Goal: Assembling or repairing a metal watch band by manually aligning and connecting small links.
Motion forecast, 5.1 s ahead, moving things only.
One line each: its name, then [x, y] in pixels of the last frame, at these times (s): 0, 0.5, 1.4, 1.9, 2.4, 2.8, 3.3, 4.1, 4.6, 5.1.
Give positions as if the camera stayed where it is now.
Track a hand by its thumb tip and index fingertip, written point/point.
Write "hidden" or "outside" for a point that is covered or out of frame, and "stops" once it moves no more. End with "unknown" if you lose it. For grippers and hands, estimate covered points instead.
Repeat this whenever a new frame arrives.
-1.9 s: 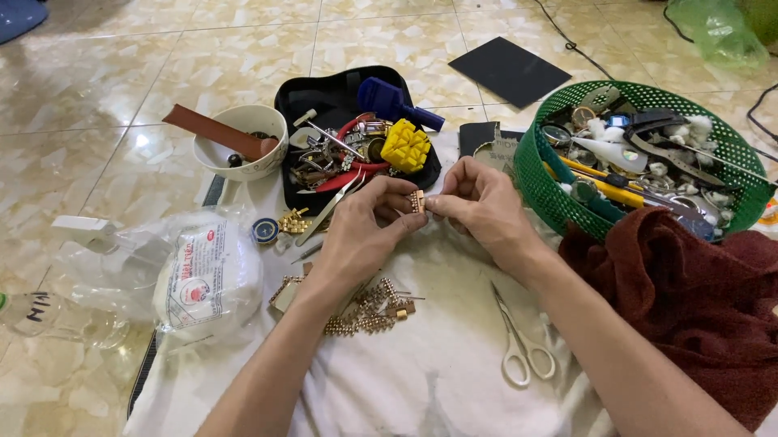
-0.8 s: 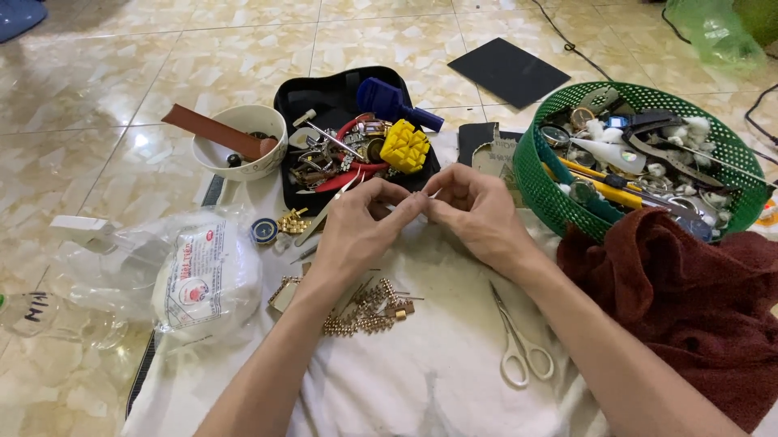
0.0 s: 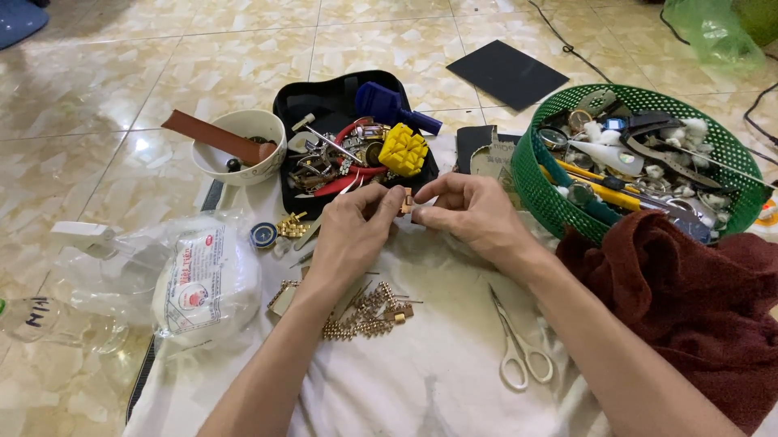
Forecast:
small rose-gold watch band link: [407, 200] [411, 200] [420, 199] [420, 201] [420, 202] [419, 200] [418, 200] [416, 209] [414, 215] [414, 217]
left hand: [398, 191]/[405, 213] [400, 191]/[411, 192] [418, 220]/[419, 186] [427, 217]/[420, 186] [423, 215]/[414, 194] [419, 212]/[413, 193] [421, 221]/[416, 186] [426, 224]/[411, 202] [426, 232]/[410, 210] [425, 233]/[411, 211]
right hand: [423, 217]/[414, 199] [420, 211]/[418, 201] [428, 209]/[427, 203] [430, 209]/[427, 204] [427, 208]/[425, 204] [427, 206]/[424, 201] [428, 207]/[425, 203] [431, 209]/[426, 193] [425, 209]/[426, 196] [425, 209]/[442, 194]

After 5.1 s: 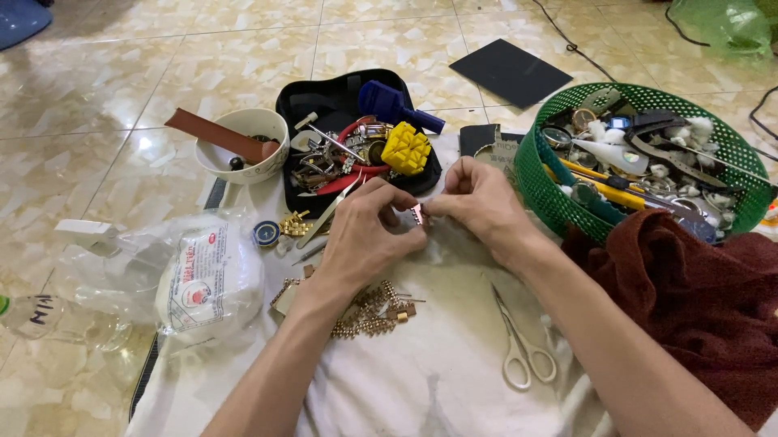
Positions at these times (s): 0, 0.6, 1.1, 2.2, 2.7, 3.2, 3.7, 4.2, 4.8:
right hand: [428, 207]/[444, 193] [420, 218]/[442, 204] [419, 221]/[447, 203] [421, 219]/[454, 208] [422, 216]/[449, 212] [423, 218]/[444, 213] [425, 216]/[441, 211] [429, 210]/[446, 208] [427, 216]/[449, 214]

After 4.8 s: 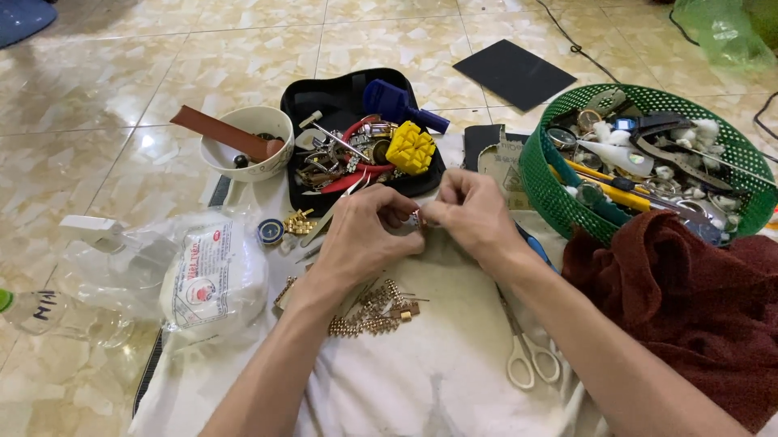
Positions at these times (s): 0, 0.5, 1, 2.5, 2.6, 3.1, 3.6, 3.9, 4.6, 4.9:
right hand: [429, 215]/[451, 213] [431, 216]/[456, 217] [427, 209]/[430, 199] [423, 209]/[431, 202] [421, 210]/[430, 196] [424, 216]/[427, 205] [420, 214]/[447, 196] [425, 213]/[451, 194] [420, 216]/[443, 205] [425, 214]/[448, 205]

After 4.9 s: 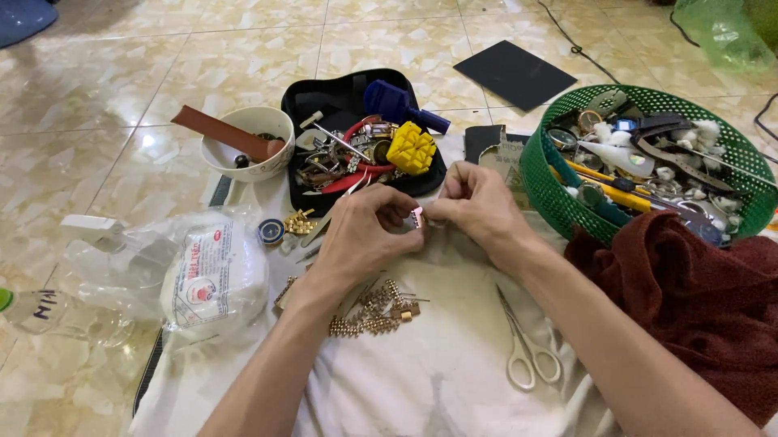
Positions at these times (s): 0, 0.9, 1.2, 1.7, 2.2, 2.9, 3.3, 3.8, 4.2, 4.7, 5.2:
right hand: [425, 214]/[448, 204] [423, 221]/[450, 211] [423, 212]/[453, 205] [418, 216]/[451, 207] [422, 222]/[454, 213] [424, 215]/[453, 210] [425, 218]/[452, 212] [428, 216]/[452, 212] [433, 196]/[452, 190] [417, 208]/[439, 199] [424, 211]/[451, 206]

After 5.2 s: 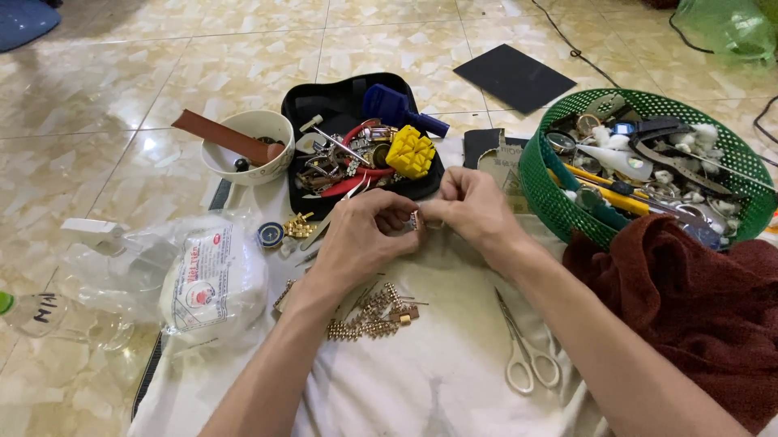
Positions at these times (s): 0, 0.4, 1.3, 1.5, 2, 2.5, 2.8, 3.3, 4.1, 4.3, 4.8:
small dark sandpaper scrap: hidden hidden [433, 195] [434, 195] [424, 201] [421, 205] hidden hidden hidden hidden hidden
right hand: [423, 212]/[450, 207] [425, 212]/[458, 202] [435, 185]/[431, 180] [433, 185]/[432, 180] [433, 198]/[429, 190] [426, 201]/[440, 187] [422, 206]/[440, 194] [425, 210]/[444, 205] [422, 207]/[433, 197] [423, 209]/[436, 198] [425, 206]/[439, 202]

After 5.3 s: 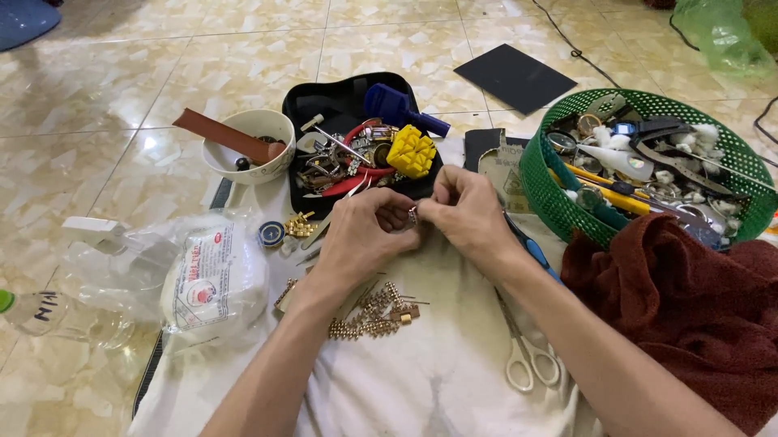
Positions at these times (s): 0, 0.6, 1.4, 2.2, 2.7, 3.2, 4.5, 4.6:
right hand: [420, 212]/[442, 209] [424, 206]/[452, 203] [422, 222]/[453, 217] [424, 207]/[465, 207] [423, 210]/[467, 209] [417, 218]/[457, 215] [430, 215]/[467, 213] [427, 226]/[465, 219]

